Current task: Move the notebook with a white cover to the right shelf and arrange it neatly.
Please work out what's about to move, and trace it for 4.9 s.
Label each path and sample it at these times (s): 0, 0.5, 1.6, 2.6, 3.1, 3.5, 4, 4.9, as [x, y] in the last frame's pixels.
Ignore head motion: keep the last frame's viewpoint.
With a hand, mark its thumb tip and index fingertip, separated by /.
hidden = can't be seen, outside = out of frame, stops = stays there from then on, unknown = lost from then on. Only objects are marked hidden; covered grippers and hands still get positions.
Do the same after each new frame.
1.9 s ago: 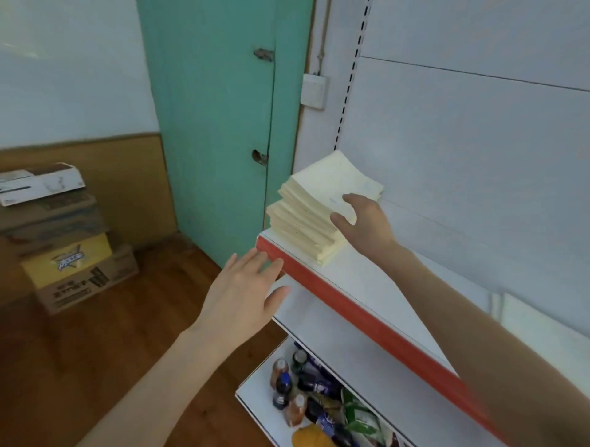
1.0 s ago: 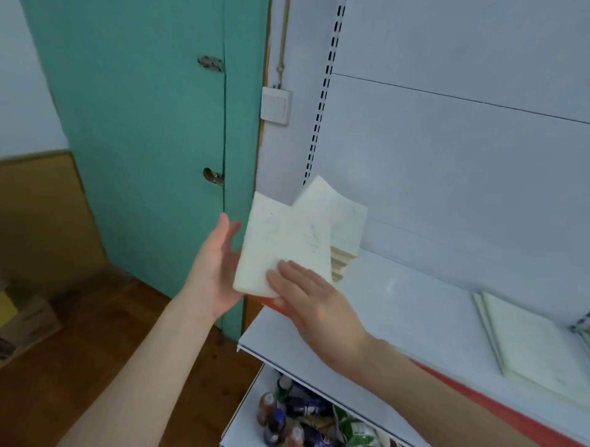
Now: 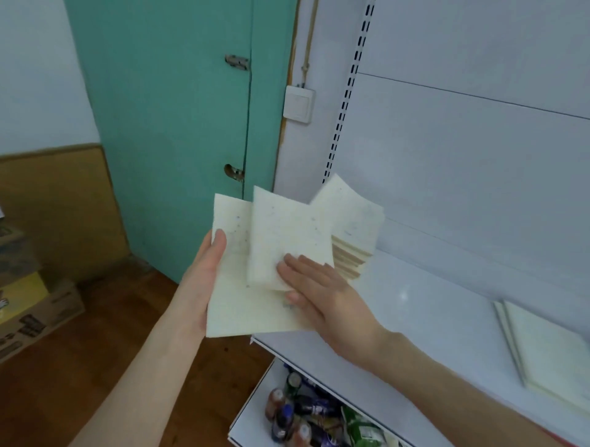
white notebook with blue dots: [289, 241] [243, 280] hidden hidden hidden hidden hidden hidden
white notebook with blue dots: [348, 212] [347, 209] [343, 340] [581, 373] [562, 360] [566, 363] [547, 338] [547, 338]
left hand: [213, 218]/[229, 225] [213, 258]/[217, 234] [316, 323]/[317, 270] [561, 344]/[543, 329] [544, 341]/[537, 332] [548, 347]/[541, 330] [556, 345]/[537, 316] [285, 315]/[273, 294]
right hand: [289, 287]/[279, 266] [323, 228]/[335, 212] [397, 345]/[391, 325] outside outside outside outside [329, 238]/[346, 216]

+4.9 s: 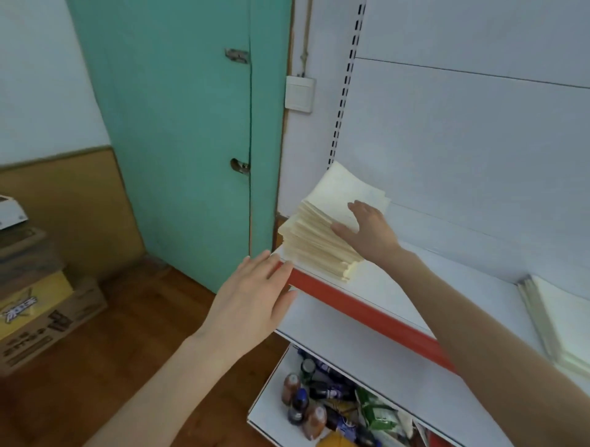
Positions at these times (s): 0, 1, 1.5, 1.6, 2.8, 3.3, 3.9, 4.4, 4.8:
white notebook with blue dots: [346, 195] [279, 255] [252, 253] [255, 261] [218, 212] [221, 221] [361, 266] [415, 229] [410, 219]
plain white notebook: hidden [350, 191] [343, 194] [300, 211] hidden hidden [399, 243] hidden hidden
plain white notebook: hidden hidden hidden [358, 201] [264, 239] [272, 246] [445, 300] [493, 293] [469, 293]
left hand: [292, 293]/[280, 276] [258, 246]/[262, 222] [226, 235]/[227, 219] [225, 222]/[236, 214] [223, 229]/[225, 211] [229, 253]/[223, 211] [402, 269]/[389, 226] [427, 222]/[428, 186] [420, 209]/[423, 175]
right hand: [332, 222]/[348, 200] [329, 215]/[332, 200] [336, 210]/[330, 196] [305, 247]/[292, 228] [277, 290]/[258, 271] [326, 228]/[314, 237] [483, 298]/[469, 298] [521, 285]/[518, 286] [493, 288]/[495, 291]

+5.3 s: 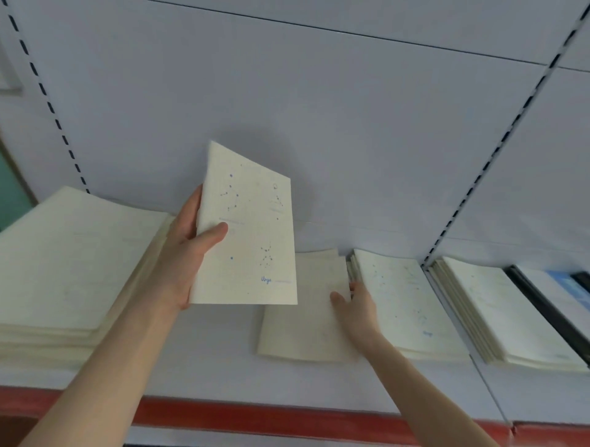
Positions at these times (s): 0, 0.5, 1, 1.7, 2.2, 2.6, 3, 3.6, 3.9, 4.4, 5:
white notebook with blue dots: [247, 230] [329, 250] [411, 284] [401, 303] [390, 289] stops
plain white notebook: [74, 263] [74, 263] [74, 263] [74, 263] [74, 263] [74, 263] [42, 252] outside outside outside outside
plain white notebook: hidden hidden hidden hidden hidden hidden hidden outside [18, 265] outside outside
white notebook with pink dots: hidden hidden hidden hidden hidden hidden hidden hidden hidden outside [24, 263]
left hand: [227, 225]/[220, 180] [309, 243]/[304, 204] [390, 282]/[396, 256] [384, 286]/[373, 269] [272, 315]/[256, 298] outside outside outside outside outside outside
right hand: [335, 291]/[340, 289] [382, 247]/[369, 247] [452, 282]/[449, 270] [436, 291]/[433, 276] [309, 233]/[316, 215] [123, 265]/[148, 236] outside/[26, 295] outside [6, 325]/[43, 284] outside [3, 287]/[41, 295]

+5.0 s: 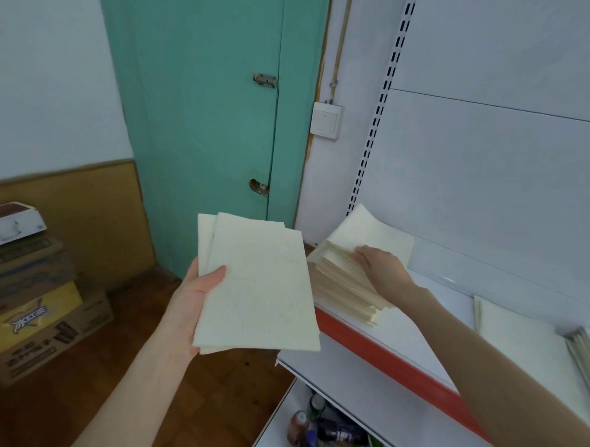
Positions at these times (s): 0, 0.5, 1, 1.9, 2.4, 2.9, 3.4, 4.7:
plain white notebook: [206, 238] [217, 235] [243, 217] [325, 187] [410, 194] hidden hidden hidden
plain white notebook: [258, 286] [229, 237] [257, 225] [390, 223] [473, 237] [577, 318] [533, 354] [532, 355]
white notebook with pink dots: [373, 240] [267, 276] [312, 278] [432, 308] stops
left hand: [231, 267]/[230, 247] [237, 258]/[241, 246] [275, 270]/[265, 232] [359, 211]/[346, 194] [438, 221]/[435, 208] [535, 297]/[537, 282] [495, 335]/[492, 321] [341, 298]/[332, 295]
right hand: [356, 249]/[359, 260] [275, 319]/[270, 306] [359, 290]/[351, 299] [458, 316]/[453, 322] [541, 273]/[522, 278] outside [577, 366]/[571, 348] [380, 251]/[390, 240]

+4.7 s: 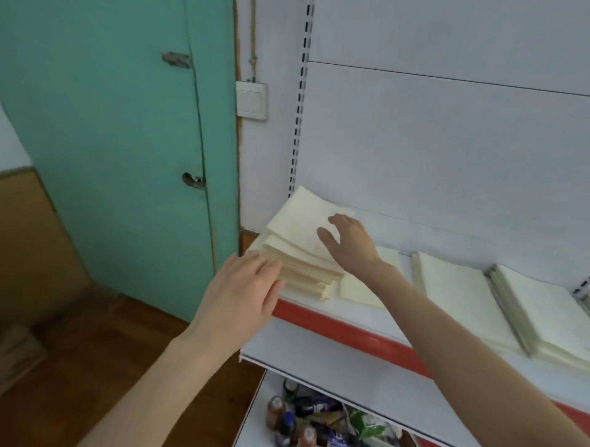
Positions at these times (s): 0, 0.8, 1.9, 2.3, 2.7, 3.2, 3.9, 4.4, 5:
white notebook with pink dots: [309, 224] [307, 241] [213, 282] [156, 243] [161, 243] hidden hidden hidden hidden
white notebook with pink dots: hidden hidden [272, 223] [202, 284] [204, 288] hidden hidden hidden hidden
white notebook with pink dots: hidden hidden [300, 222] [300, 222] [301, 226] [160, 288] [407, 266] [385, 267] [385, 270]
left hand: [281, 281]/[275, 280] [222, 232]/[229, 239] [171, 243]/[169, 223] [175, 264]/[170, 236] [170, 259]/[158, 233] [169, 265]/[158, 234] [382, 248]/[370, 240] [358, 267]/[345, 249] [360, 264]/[355, 256]
right hand: [319, 227]/[328, 215] [283, 270]/[298, 234] [277, 235]/[272, 221] [250, 251]/[260, 234] [291, 240]/[290, 229] [192, 325]/[191, 290] [444, 265]/[442, 253] [403, 268]/[403, 264] [404, 271]/[406, 267]

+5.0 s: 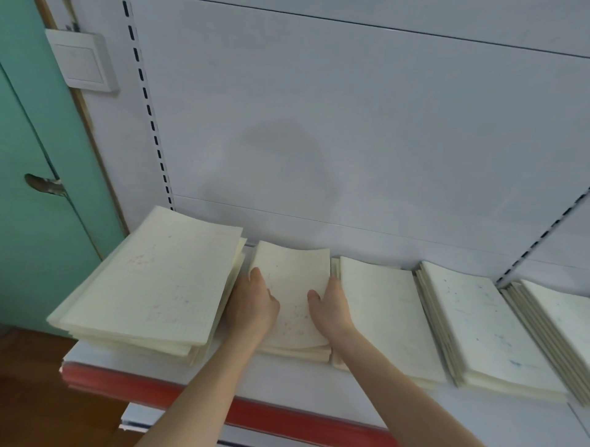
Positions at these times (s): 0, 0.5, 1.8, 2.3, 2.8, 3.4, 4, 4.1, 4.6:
white notebook with pink dots: [159, 277] [159, 277] [5, 389] outside hidden hidden hidden hidden hidden
white notebook with pink dots: hidden hidden [41, 342] [134, 282] outside outside hidden hidden hidden
white notebook with pink dots: hidden hidden hidden hidden [28, 341] outside outside outside [303, 282]
left hand: [262, 289]/[258, 276] [291, 348]/[284, 320] outside outside outside outside outside outside [272, 271]/[260, 259]
right hand: [317, 291]/[322, 282] [327, 258]/[336, 236] outside [152, 312]/[160, 305] outside [31, 337]/[51, 304] [71, 383]/[134, 328] [127, 367]/[140, 352] [331, 283]/[335, 276]

